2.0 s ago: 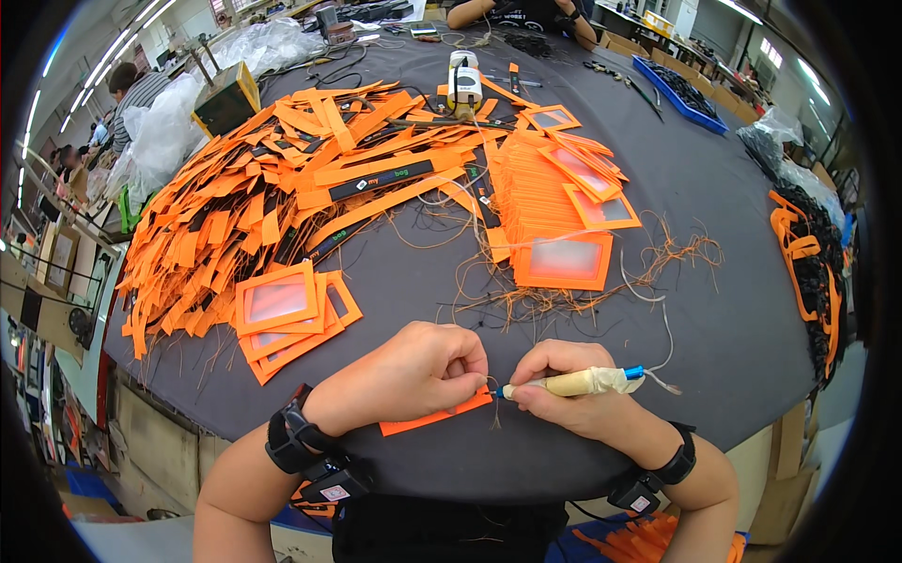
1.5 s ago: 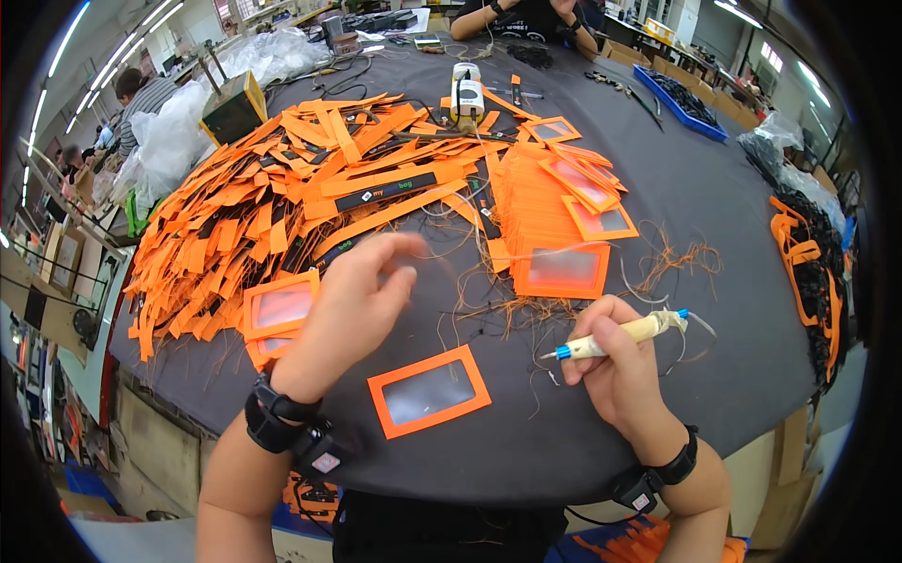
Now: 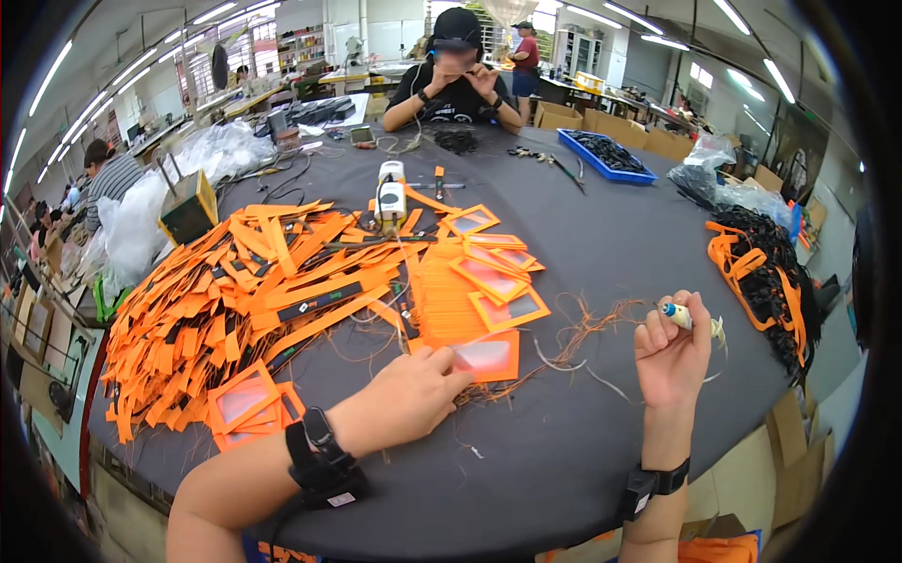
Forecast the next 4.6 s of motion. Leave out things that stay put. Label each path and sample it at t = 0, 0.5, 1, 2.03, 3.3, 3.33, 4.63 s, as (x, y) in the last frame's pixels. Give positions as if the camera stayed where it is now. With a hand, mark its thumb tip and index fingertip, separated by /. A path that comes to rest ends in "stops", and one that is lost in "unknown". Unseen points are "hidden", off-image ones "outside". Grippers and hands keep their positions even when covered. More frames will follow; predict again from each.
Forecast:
soldering pen with cream taped grip: (685, 317) (683, 315) (688, 334) (681, 338) (637, 365) (638, 366) (549, 381)
left hand: (446, 408)/(466, 374) (461, 376)/(458, 289) (515, 307)/(495, 284) (481, 223)/(483, 221) (484, 451)/(460, 399) (484, 449)/(461, 399) (412, 414)/(438, 423)
right hand: (696, 295)/(680, 307) (686, 291)/(676, 308) (684, 316)/(676, 332) (679, 313)/(669, 331) (617, 348)/(610, 356) (615, 350)/(609, 358) (504, 380)/(515, 351)

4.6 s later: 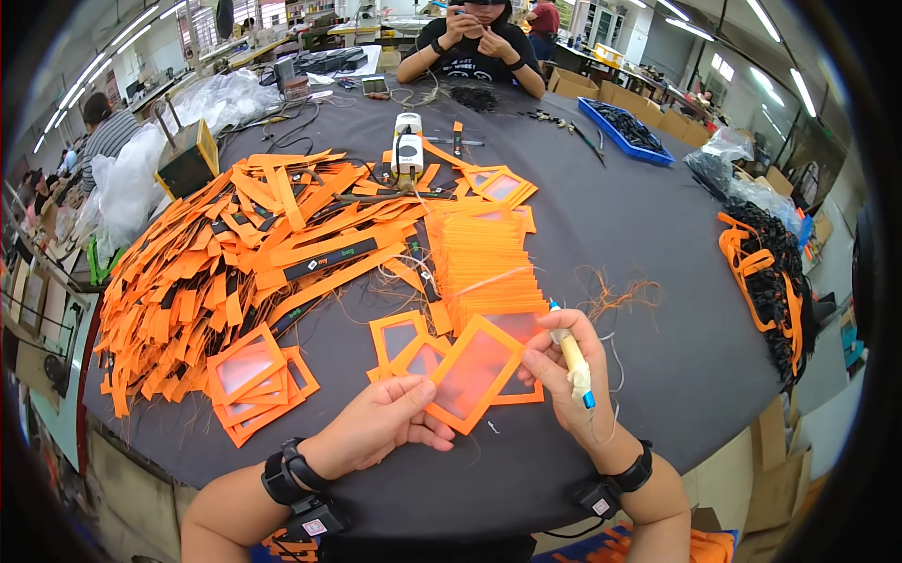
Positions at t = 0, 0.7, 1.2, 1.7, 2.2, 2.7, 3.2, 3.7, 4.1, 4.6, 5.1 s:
soldering pen with cream taped grip: (572, 359) (555, 389) (585, 371) (554, 367) (566, 365) (608, 351) (631, 337) (640, 323) (615, 371) (571, 383) (574, 378)
orange card holder with clear window: (472, 373) (461, 390) (458, 414) (458, 435) (445, 411) (230, 363) stops
orange card holder with clear window: (516, 386) (516, 386) (516, 386) (516, 386) (516, 386) (516, 386) (516, 386) (504, 381) (480, 379) (485, 376) (480, 365)
left hand: (429, 386)/(454, 395) (407, 392)/(420, 338) (423, 389)/(435, 357) (432, 404)/(451, 381) (417, 381)/(431, 359) (321, 406)/(337, 366) (344, 400)/(348, 363) (471, 407)/(489, 354) (440, 410)/(450, 312) (440, 402)/(435, 357) (420, 375)/(432, 367)
right hand: (527, 354)/(539, 324) (506, 393)/(524, 357) (578, 361)/(536, 336) (520, 367)/(517, 373) (537, 363)/(543, 378) (584, 339)/(579, 356) (608, 321)/(598, 336) (616, 306)/(606, 320) (578, 340)/(577, 314) (518, 378)/(537, 346) (541, 354)/(543, 332)

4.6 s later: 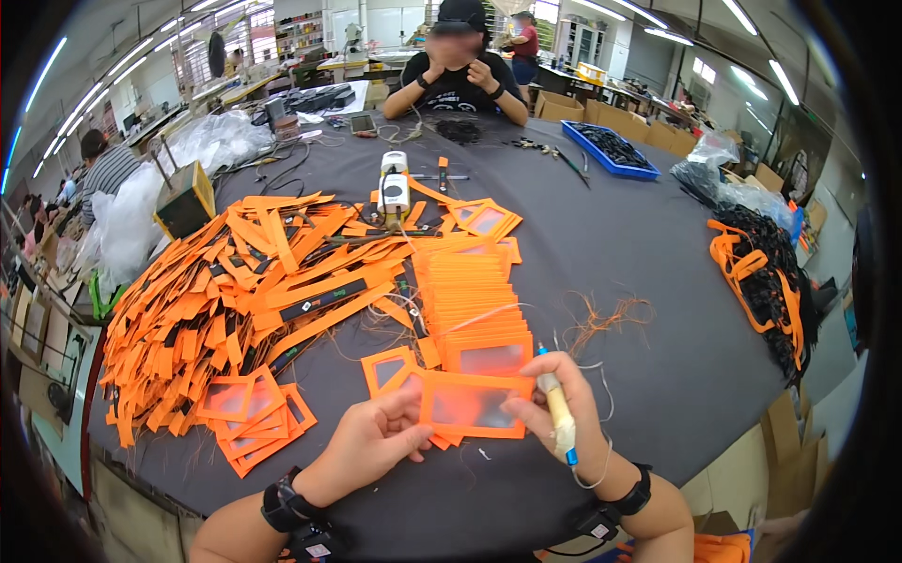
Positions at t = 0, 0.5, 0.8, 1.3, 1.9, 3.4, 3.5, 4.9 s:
soldering pen with cream taped grip: (558, 408) (561, 403) (565, 401) (557, 426) (570, 405) (590, 379) stops
orange card holder with clear window: (474, 405) (468, 396) (465, 393) (469, 451) (457, 419) (226, 396) stops
orange card holder with clear window: (418, 403) (418, 403) (418, 403) (418, 403) (418, 403) (418, 403) (418, 403) (441, 411)
left hand: (431, 432)/(426, 389) (411, 407)/(424, 399) (409, 403)/(422, 395) (437, 448)/(458, 436) (435, 429)/(448, 425) (197, 377)/(202, 368) (203, 388)/(208, 378) (419, 434)/(438, 400)
right hand: (506, 406)/(523, 375) (527, 382)/(528, 360) (528, 385)/(537, 354) (510, 414)/(527, 385) (540, 378)/(531, 360) (561, 369)/(558, 373) (563, 369)/(559, 373) (564, 359)/(560, 366)

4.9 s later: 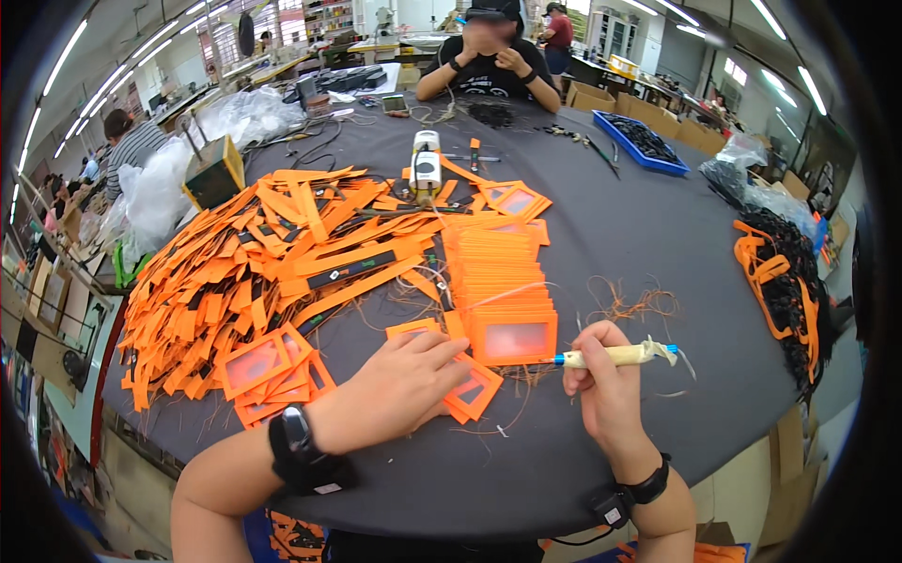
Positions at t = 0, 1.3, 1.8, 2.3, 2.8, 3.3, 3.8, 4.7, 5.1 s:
soldering pen with cream taped grip: (616, 356) (564, 402) (554, 406) (555, 406) (562, 400) (583, 383) (592, 411) (560, 404) (577, 402)
orange card holder with clear window: (462, 383) (463, 432) (464, 435) (465, 435) (468, 434) (497, 382) (498, 382) (406, 412) (255, 365)
left hand: (439, 407)/(459, 374) (478, 435)/(486, 398) (481, 437)/(489, 401) (484, 434)/(489, 414) (483, 436)/(493, 414) (469, 406)/(482, 405) (468, 401)/(482, 404) (357, 435)/(391, 426) (229, 386)/(245, 364)
right hand: (587, 339)/(582, 346) (528, 394)/(517, 382) (513, 403)/(516, 384) (511, 407)/(514, 387) (517, 393)/(518, 370) (548, 365)/(558, 342) (547, 389)/(541, 364) (529, 390)/(527, 367) (549, 382)/(545, 360)

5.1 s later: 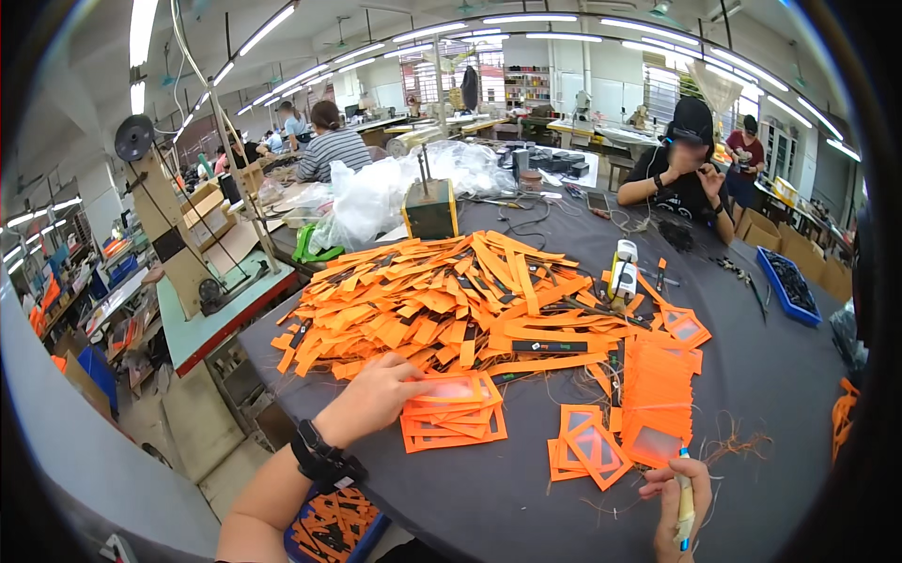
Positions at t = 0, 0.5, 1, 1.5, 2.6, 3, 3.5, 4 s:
soldering pen with cream taped grip: (685, 500) (713, 479) (717, 478) (701, 500) (731, 475) (718, 479) (681, 485) (678, 488)
orange card holder with clear window: (598, 452) (598, 452) (599, 455) (605, 452) (601, 487) (600, 474) (602, 460) (603, 454)
left hand: (409, 396)/(435, 385) (541, 464)/(567, 440) (575, 452)/(607, 440) (575, 444)/(613, 429) (592, 489)/(602, 489) (592, 467)/(606, 472) (592, 455)/(607, 463) (593, 449)/(607, 457)
right hand: (675, 478)/(676, 462) (719, 464)/(702, 441) (718, 455)/(698, 442) (676, 477)/(667, 471) (725, 442)/(731, 433) (701, 459)/(689, 450) (649, 482)/(647, 487) (648, 487)/(646, 484)

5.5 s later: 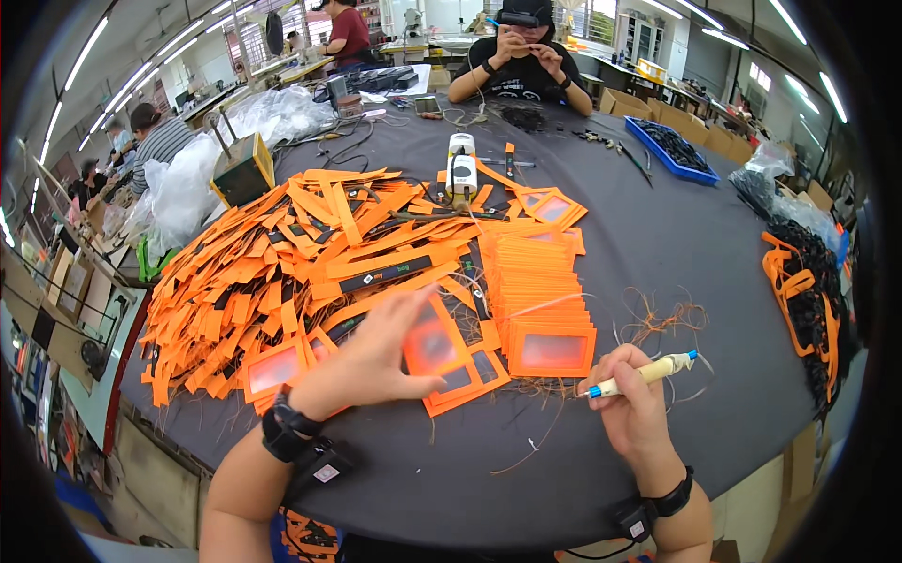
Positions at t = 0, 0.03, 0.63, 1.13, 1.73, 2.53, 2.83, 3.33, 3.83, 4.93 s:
soldering pen with cream taped grip: (643, 374) (642, 374) (638, 374) (643, 373) (642, 370) (628, 397) (599, 408) (641, 387) (612, 411) (608, 430)
orange card holder with clear window: (437, 346) (439, 349) (442, 370) (273, 368) (273, 371) (273, 371) (273, 371) (273, 371) (273, 371) hidden
orange card holder with clear window: (472, 377) (472, 377) (472, 377) (472, 377) (462, 376) (475, 370) (507, 400) (545, 361) (513, 394) (311, 375)
left hand: (438, 386)/(432, 287) (443, 393)/(442, 294) (440, 406)/(450, 302) (289, 414)/(253, 312) (445, 404)/(442, 352) (431, 372)/(455, 374) (460, 401)/(484, 401) (463, 402)/(476, 397) (480, 406)/(480, 382) (302, 362)/(294, 307)
right hand: (619, 365)/(608, 374) (619, 364)/(608, 374) (612, 367)/(603, 374) (619, 362)/(611, 374) (618, 360)/(611, 370) (600, 367)/(591, 350) (558, 398)/(569, 369) (601, 364)/(619, 340) (567, 392)/(584, 366) (569, 414)/(575, 397)

